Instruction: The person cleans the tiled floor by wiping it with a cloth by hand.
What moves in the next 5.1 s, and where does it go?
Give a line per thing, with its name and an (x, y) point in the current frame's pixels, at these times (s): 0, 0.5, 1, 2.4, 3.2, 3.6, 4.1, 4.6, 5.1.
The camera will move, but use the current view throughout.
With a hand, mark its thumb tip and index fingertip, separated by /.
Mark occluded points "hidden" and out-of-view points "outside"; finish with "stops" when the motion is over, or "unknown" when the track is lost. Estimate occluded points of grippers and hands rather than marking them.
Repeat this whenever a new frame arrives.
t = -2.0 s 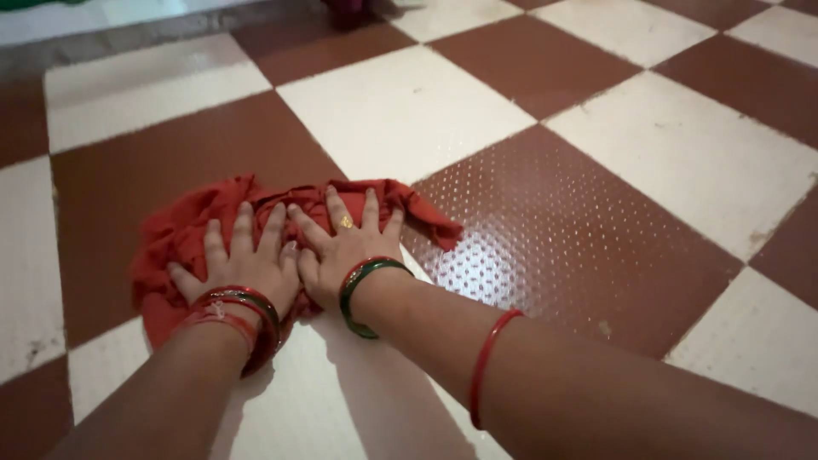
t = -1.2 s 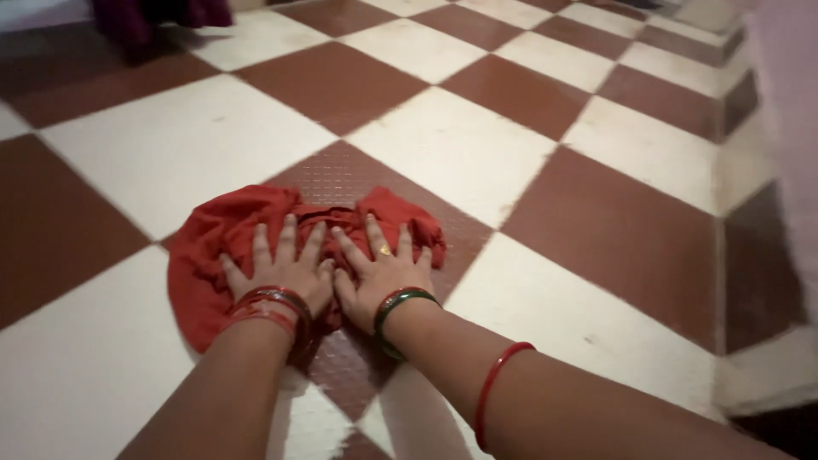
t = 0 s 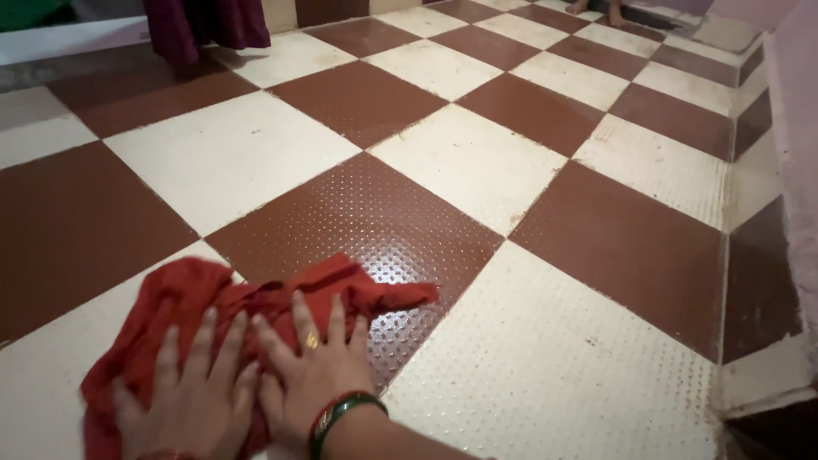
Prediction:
red cloth: (249, 345) (267, 356) (270, 251) (470, 302) (529, 272) (533, 357) (586, 285) (603, 276) (559, 335)
left hand: (253, 367)/(236, 315) (282, 369)/(263, 311) (279, 252)/(271, 220) (477, 320)/(482, 271) (530, 284)/(538, 248) (538, 393)/(556, 337) (605, 302)/(617, 271) (623, 298)/(632, 267) (554, 365)/(570, 321)
right hand: (262, 378)/(261, 314) (295, 382)/(286, 323) (288, 262)/(283, 222) (488, 333)/(495, 282) (539, 293)/(553, 254) (543, 402)/(578, 346) (610, 312)/(637, 279) (625, 305)/(655, 278) (565, 378)/(597, 327)

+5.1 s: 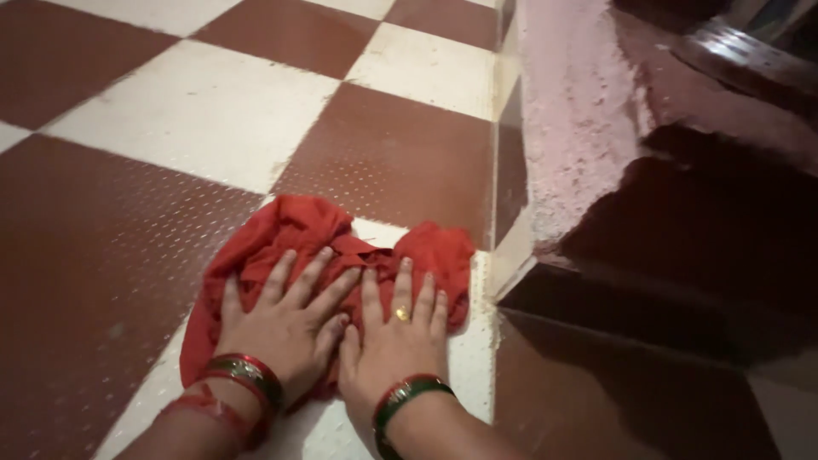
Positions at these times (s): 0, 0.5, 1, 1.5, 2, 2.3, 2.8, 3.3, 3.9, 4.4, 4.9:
red cloth: (339, 287) (153, 295) outside outside outside outside hidden hidden hidden hidden hidden
left hand: (340, 321)/(353, 265) (155, 321)/(147, 271) outside outside outside outside unknown
right hand: (351, 332)/(375, 262) (164, 328)/(171, 258) outside outside outside outside unknown

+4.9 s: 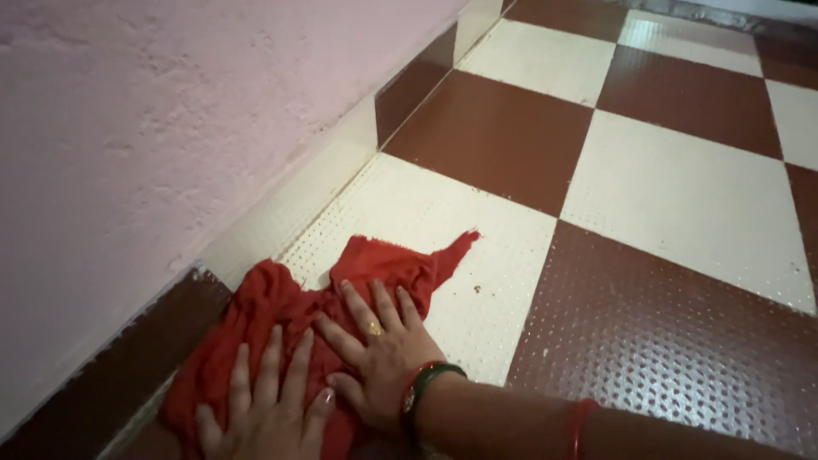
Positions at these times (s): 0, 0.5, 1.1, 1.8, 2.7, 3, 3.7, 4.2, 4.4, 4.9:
red cloth: (311, 339) (313, 312) (311, 322) (391, 290) (398, 218) (402, 239) (433, 327) (411, 287) (409, 253) (408, 324)
left hand: (331, 392)/(304, 331) (317, 340)/(302, 286) (314, 355)/(297, 300) (388, 317)/(388, 260) (392, 232)/(399, 190) (396, 258)/(405, 211) (420, 355)/(434, 304) (417, 254)/(392, 220) (425, 185)/(420, 150) (394, 318)/(404, 292)
right hand: (329, 380)/(322, 314) (320, 328)/(317, 275) (320, 344)/(314, 288) (400, 309)/(405, 257) (403, 232)/(411, 192) (406, 258)/(417, 217) (451, 367)/(449, 311) (474, 244)/(458, 218) (500, 214)/(498, 184) (443, 319)/(443, 291)

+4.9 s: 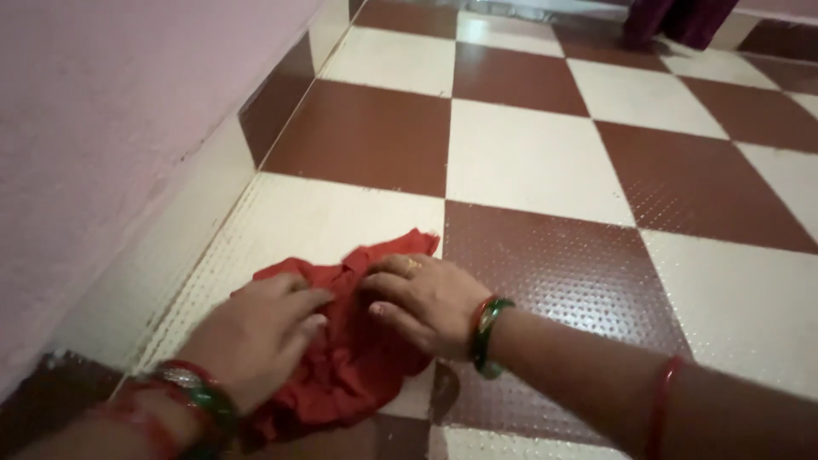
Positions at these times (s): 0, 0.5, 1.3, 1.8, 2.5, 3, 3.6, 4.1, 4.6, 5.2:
red cloth: (340, 326) (330, 279) (283, 254) (210, 377) (152, 452) outside outside outside hidden hidden
left hand: (324, 323)/(327, 296) (335, 297)/(326, 246) (286, 268)/(265, 227) (222, 415)/(180, 362) outside/(123, 437) outside outside outside unknown
right hand: (373, 308)/(366, 283) (347, 287)/(340, 236) (294, 259)/(287, 214) (228, 395)/(205, 330) outside/(126, 400) outside/(112, 455) outside outside unknown

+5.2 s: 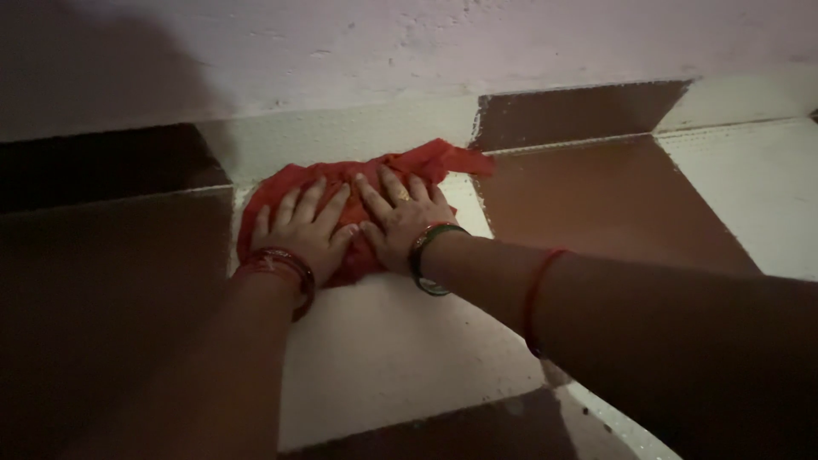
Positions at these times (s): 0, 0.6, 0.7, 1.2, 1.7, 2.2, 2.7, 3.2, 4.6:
red cloth: (354, 215) (354, 231) (353, 230) (356, 231) (362, 260) (353, 224) (349, 226) (353, 283) (311, 233)
left hand: (354, 226)/(341, 186) (360, 248)/(342, 200) (359, 249)/(341, 203) (358, 250)/(341, 206) (367, 283)/(349, 233) (355, 239)/(340, 196) (348, 247)/(331, 204) (358, 307)/(335, 252) (318, 245)/(293, 205)
right hand: (363, 226)/(359, 172) (365, 246)/(359, 191) (366, 249)/(359, 193) (373, 253)/(365, 196) (380, 285)/(370, 220) (362, 239)/(358, 182) (358, 253)/(351, 194) (367, 315)/(355, 242) (329, 254)/(310, 196)

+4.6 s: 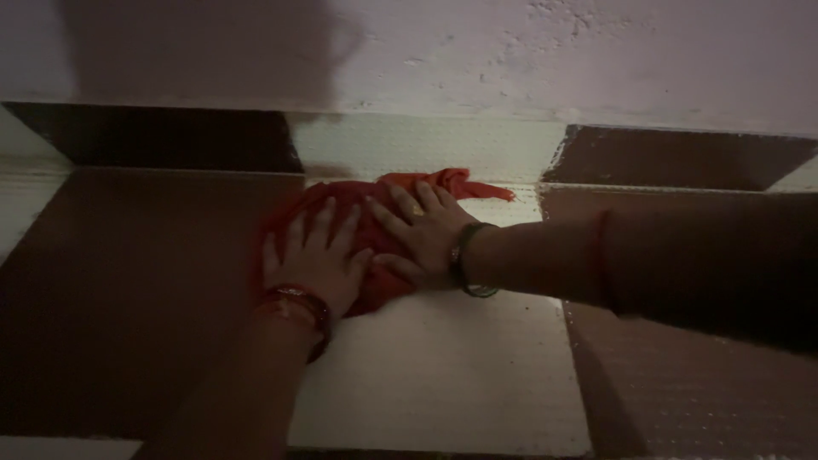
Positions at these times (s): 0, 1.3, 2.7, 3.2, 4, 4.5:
red cloth: (366, 238) (359, 295) (434, 286) (526, 247) (499, 228) (340, 222)
left hand: (369, 251)/(354, 206) (364, 314)/(348, 261) (433, 307)/(428, 249) (520, 258)/(522, 214) (494, 241)/(502, 199) (334, 238)/(332, 192)
right hand: (378, 262)/(372, 201) (374, 326)/(371, 250) (443, 326)/(449, 249) (535, 275)/(555, 210) (504, 257)/(528, 198) (335, 249)/(350, 187)

